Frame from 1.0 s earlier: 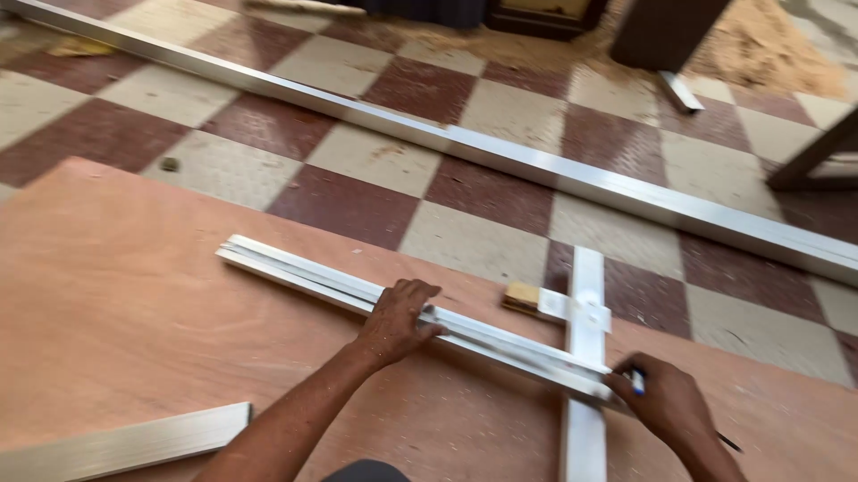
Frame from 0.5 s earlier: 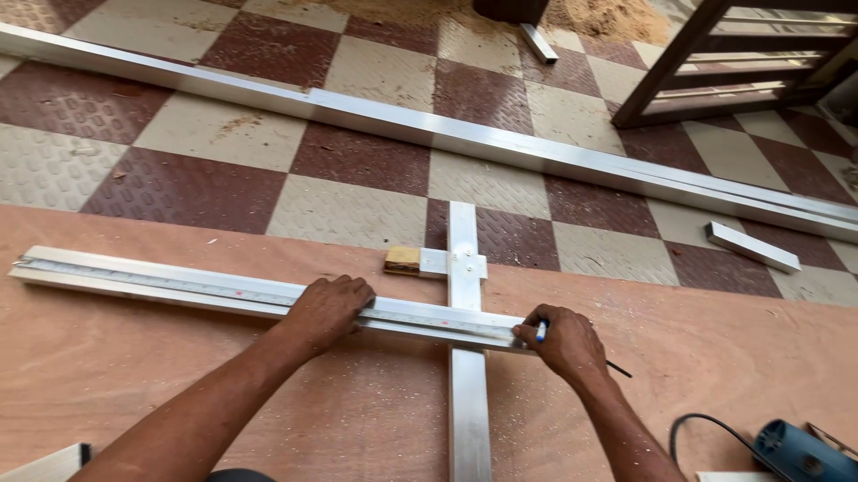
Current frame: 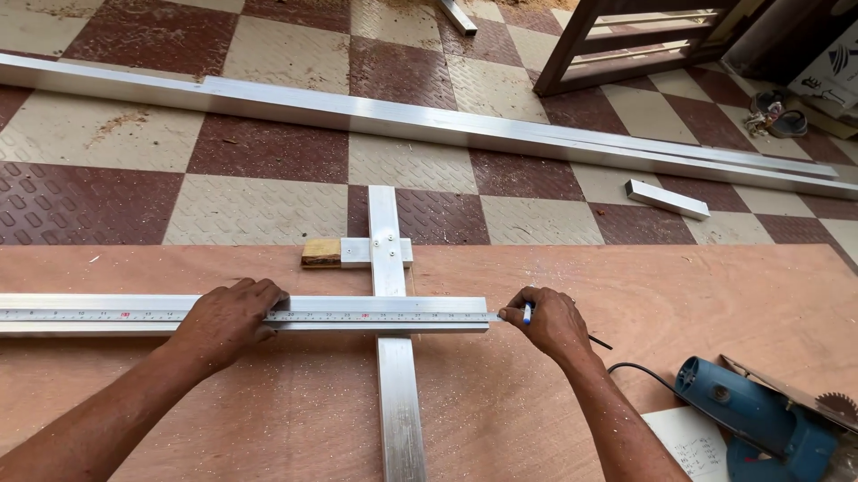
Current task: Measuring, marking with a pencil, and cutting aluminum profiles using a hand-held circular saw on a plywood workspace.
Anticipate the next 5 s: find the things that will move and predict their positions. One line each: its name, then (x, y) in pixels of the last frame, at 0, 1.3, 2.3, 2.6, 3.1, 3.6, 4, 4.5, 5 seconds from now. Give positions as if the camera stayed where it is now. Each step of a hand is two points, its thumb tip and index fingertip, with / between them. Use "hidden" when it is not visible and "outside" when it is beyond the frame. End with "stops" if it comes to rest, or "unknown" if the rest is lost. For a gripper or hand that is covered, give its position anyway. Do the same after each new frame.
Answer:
short aluminum profile: (188, 315) (197, 319) (247, 318) (314, 317) (195, 318) stops
orange tape measure: (335, 317) (356, 314) (321, 311) (356, 317) (373, 318) (374, 317) (301, 320) (258, 319) (265, 318)
blue and white pen: (527, 315) (512, 303) (489, 296) (461, 292) (474, 289) (467, 286) (481, 287) (487, 264) (444, 289)
left hand: (273, 337)/(277, 305) (333, 339)/(332, 300) (427, 360)/(428, 316) (434, 364)/(434, 313) (439, 377)/(442, 316) (447, 376)/(443, 318) (451, 364)/(455, 312) (462, 363)/(471, 317) (464, 361)/(478, 320)
right hand: (502, 318)/(513, 317) (488, 311)/(498, 309) (471, 305)/(478, 301) (449, 302)/(463, 291) (449, 282)/(468, 289) (448, 273)/(464, 288) (460, 271)/(474, 283) (470, 262)/(461, 250) (427, 292)/(422, 292)

